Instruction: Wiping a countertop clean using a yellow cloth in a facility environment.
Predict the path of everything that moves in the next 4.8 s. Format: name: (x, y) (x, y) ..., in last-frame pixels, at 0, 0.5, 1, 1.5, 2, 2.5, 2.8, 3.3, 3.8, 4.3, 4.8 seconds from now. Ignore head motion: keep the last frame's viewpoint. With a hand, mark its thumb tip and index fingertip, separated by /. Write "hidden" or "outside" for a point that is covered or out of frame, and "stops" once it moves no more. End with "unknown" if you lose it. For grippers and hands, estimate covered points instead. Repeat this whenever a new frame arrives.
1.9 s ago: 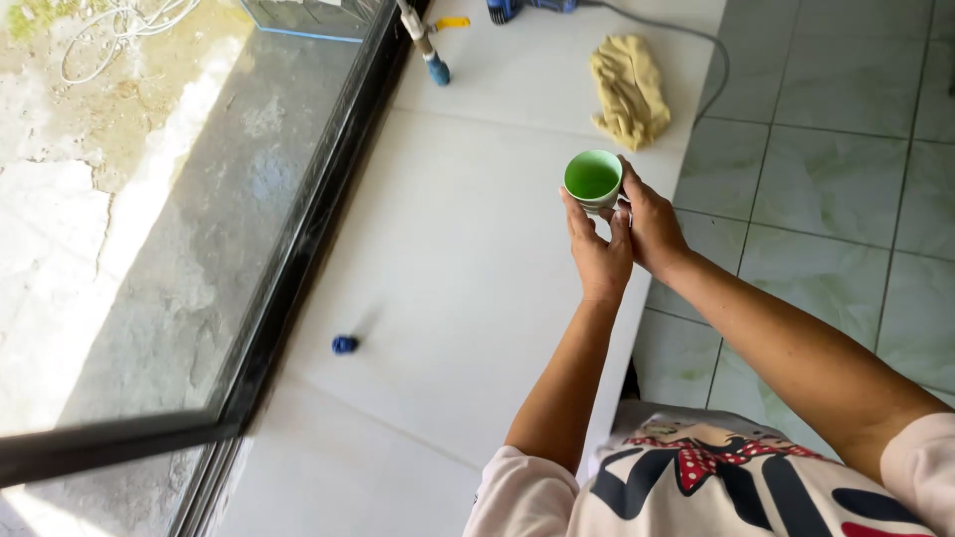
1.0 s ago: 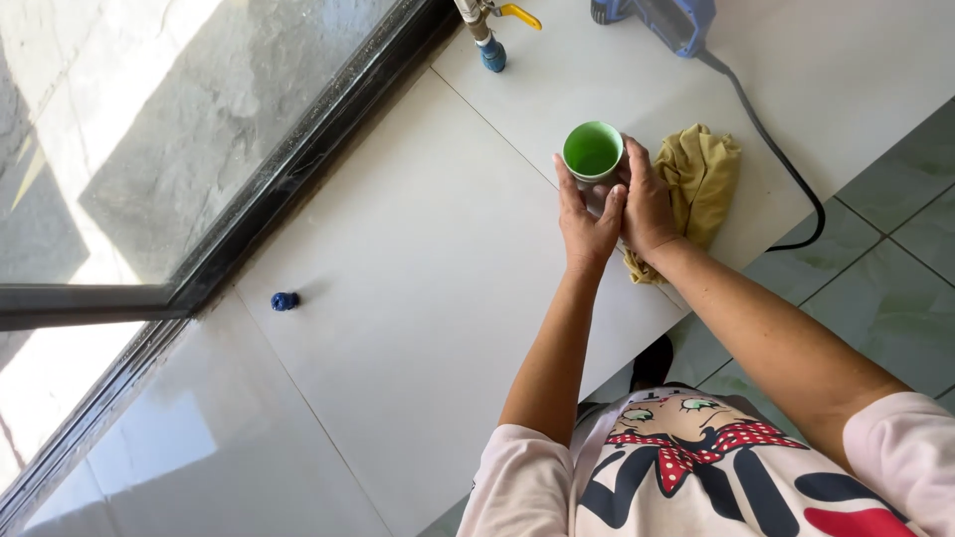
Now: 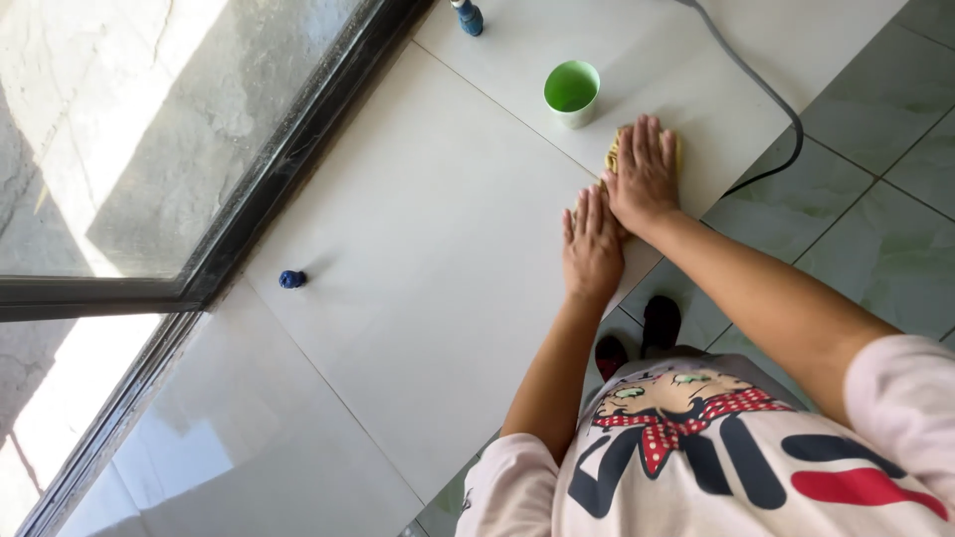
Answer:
yellow cloth: (619, 170) (539, 268) (822, 220) (839, 29) outside (861, 53) (877, 116) (808, 151) (750, 108) outside outside
left hand: (622, 234)/(607, 196) (557, 330)/(540, 302) (782, 270)/(776, 213) (804, 84)/(792, 29) (788, 36)/(773, 2) (865, 155)/(845, 120) (883, 228)/(853, 200) (760, 199)/(730, 176) (749, 180)/(723, 161) outside outside/(954, 74)
right hand: (605, 177)/(631, 130) (523, 289)/(503, 261) (869, 164)/(847, 142) (842, 30)/outside (792, 24)/outside (893, 125)/(871, 90) (904, 193)/(865, 173) (764, 183)/(721, 168) (756, 163)/(715, 146) outside (933, 61)/(923, 57)

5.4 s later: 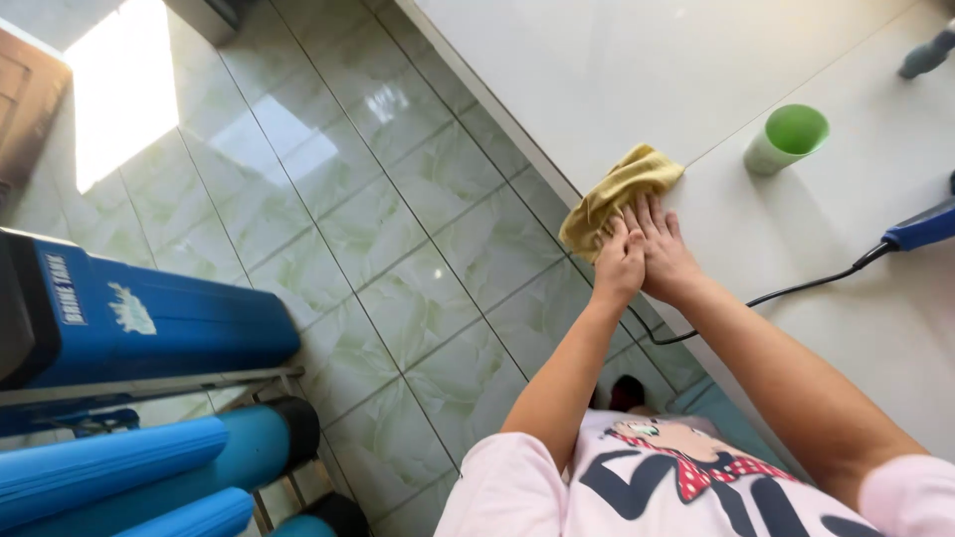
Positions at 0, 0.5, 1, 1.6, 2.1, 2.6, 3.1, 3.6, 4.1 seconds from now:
yellow cloth: (618, 197) (507, 85) (492, 93) (475, 102) (492, 82) outside outside (443, 61) outside
left hand: (641, 232)/(616, 209) (515, 111)/(491, 102) (414, 16)/(410, 26) (535, 149)/(512, 125) (508, 100)/(502, 68) outside (433, 44)/outside (460, 133)/(473, 81) outside
right hand: (622, 255)/(627, 207) (499, 145)/(492, 95) (411, 58)/(416, 42) (515, 168)/(520, 129) (503, 107)/(508, 69) outside (415, 36)/outside (448, 135)/(464, 98) outside

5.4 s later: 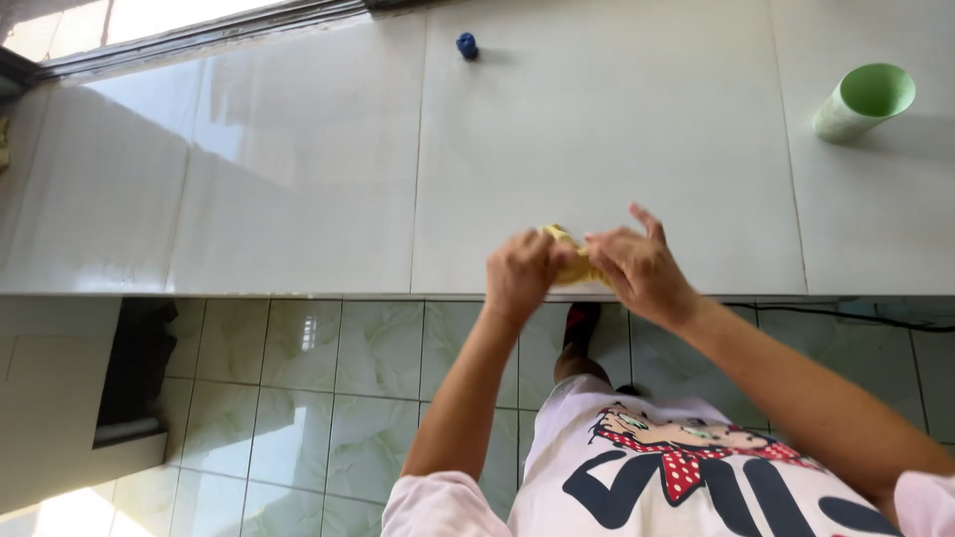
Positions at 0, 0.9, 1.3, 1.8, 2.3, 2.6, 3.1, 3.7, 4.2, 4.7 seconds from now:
yellow cloth: (575, 260) (575, 91) (565, 95) (525, 271) (483, 210) (429, 132) (408, 122) (567, 252) (629, 245) (385, 275)
left hand: (570, 245)/(548, 245) (568, 108)/(562, 72) (556, 122)/(551, 90) (519, 306)/(507, 267) (476, 219)/(464, 186) (425, 141)/(418, 109) (405, 144)/(401, 116) (569, 299)/(551, 244) (603, 272)/(611, 237) (367, 294)/(360, 266)
right hand: (595, 256)/(591, 251) (562, 117)/(558, 80) (554, 134)/(551, 102) (520, 313)/(508, 274) (472, 225)/(466, 196) (416, 146)/(415, 119) (397, 143)/(402, 118) (583, 280)/(560, 260) (603, 277)/(599, 254) (377, 296)/(365, 281)

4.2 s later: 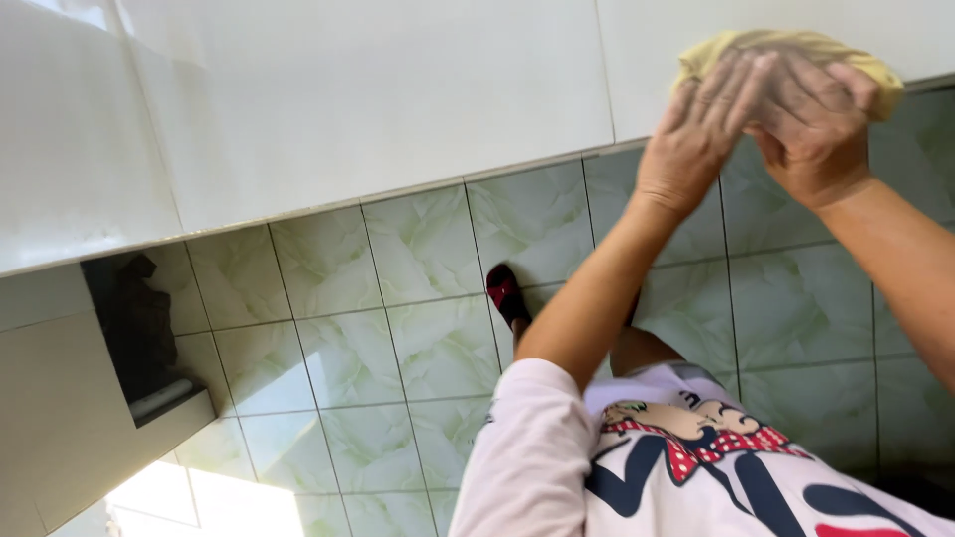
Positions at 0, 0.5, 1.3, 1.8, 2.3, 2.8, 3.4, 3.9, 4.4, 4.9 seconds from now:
yellow cloth: (783, 67) (432, 168) (529, 111) (526, 20) outside outside (553, 146) (591, 50) outside outside
left hand: (725, 119)/(755, 60) (408, 199)/(396, 160) (528, 150)/(508, 95) (529, 60)/outside outside (505, 16)/outside (546, 91)/(551, 71) (570, 109)/(566, 49) outside outside
right hand: (739, 122)/(735, 89) (425, 198)/(406, 180) (537, 159)/(509, 119) (519, 57)/outside outside (507, 20)/outside (580, 101)/(576, 75) (586, 97)/(572, 49) outside outside

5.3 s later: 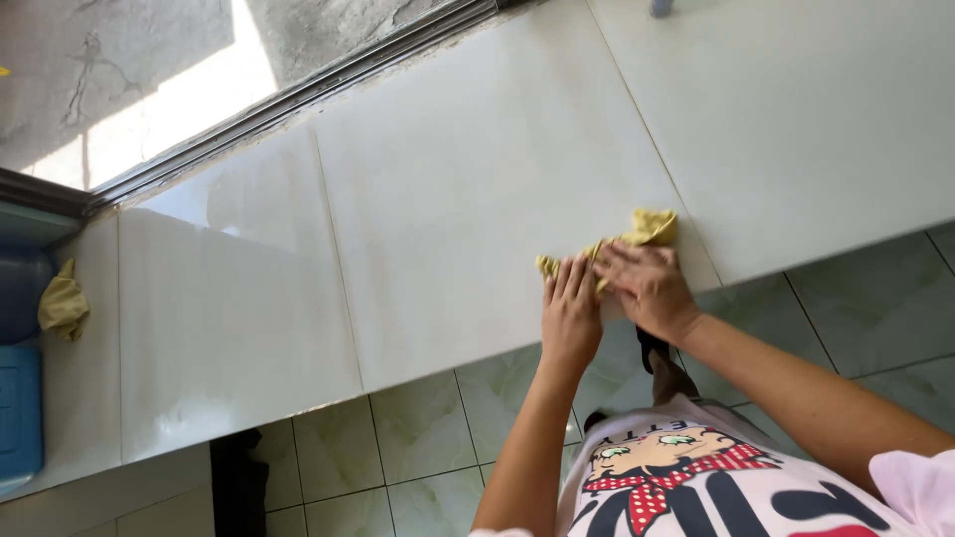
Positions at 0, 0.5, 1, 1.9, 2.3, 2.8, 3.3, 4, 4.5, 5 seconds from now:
yellow cloth: (612, 249) (541, 273) (542, 260) (463, 114) (542, 235) (537, 224) (480, 100) (518, 193) (548, 306) (503, 299)
left hand: (595, 289)/(587, 259) (483, 245)/(471, 249) (533, 288)/(509, 257) (462, 155)/(446, 132) (538, 304)/(523, 273) (525, 254)/(515, 225) (467, 119)/(456, 96) (503, 239)/(500, 224) (500, 360)/(491, 364) (460, 289)/(427, 261)
right hand: (610, 281)/(591, 258) (521, 238)/(509, 213) (534, 290)/(514, 265) (460, 160)/(451, 135) (545, 306)/(529, 277) (535, 265)/(518, 238) (469, 129)/(461, 105) (518, 247)/(504, 234) (523, 363)/(510, 351) (494, 280)/(458, 263)

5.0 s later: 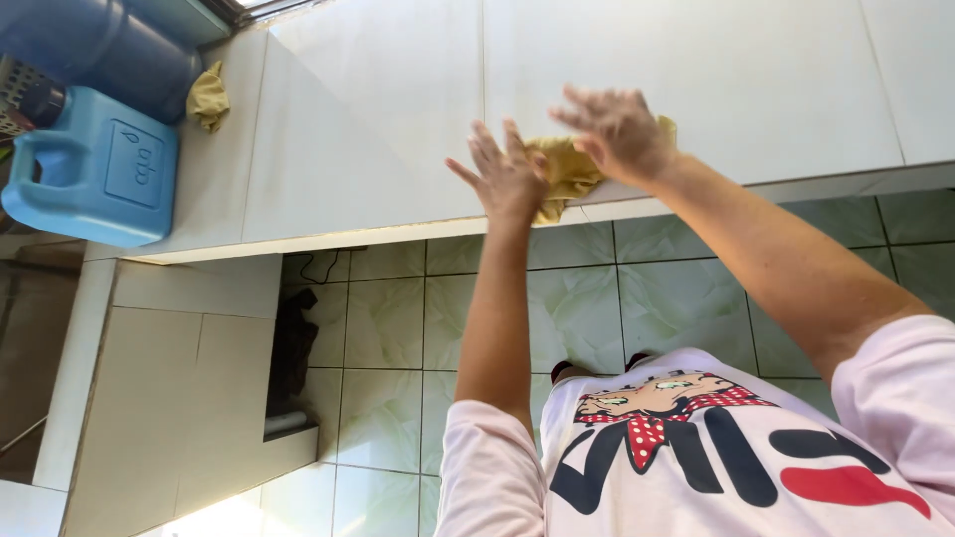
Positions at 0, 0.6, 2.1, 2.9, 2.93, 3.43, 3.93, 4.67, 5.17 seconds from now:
yellow cloth: (575, 169) (549, 98) (575, 195) (566, 200) (558, 204) (475, 235) (529, 246) (499, 226) (468, 141)
left hand: (537, 155)/(514, 125) (537, 120)/(526, 88) (578, 227)/(571, 191) (545, 240)/(564, 224) (536, 241)/(555, 227) (468, 262)/(484, 250) (525, 210)/(527, 207) (493, 257)/(487, 231) (495, 149)/(487, 119)
right hand: (573, 144)/(548, 117) (546, 129)/(535, 104) (592, 221)/(575, 198) (532, 281)/(550, 235) (520, 284)/(540, 239) (502, 294)/(501, 261) (540, 237)/(538, 216) (509, 248)/(491, 224) (498, 157)/(493, 126)

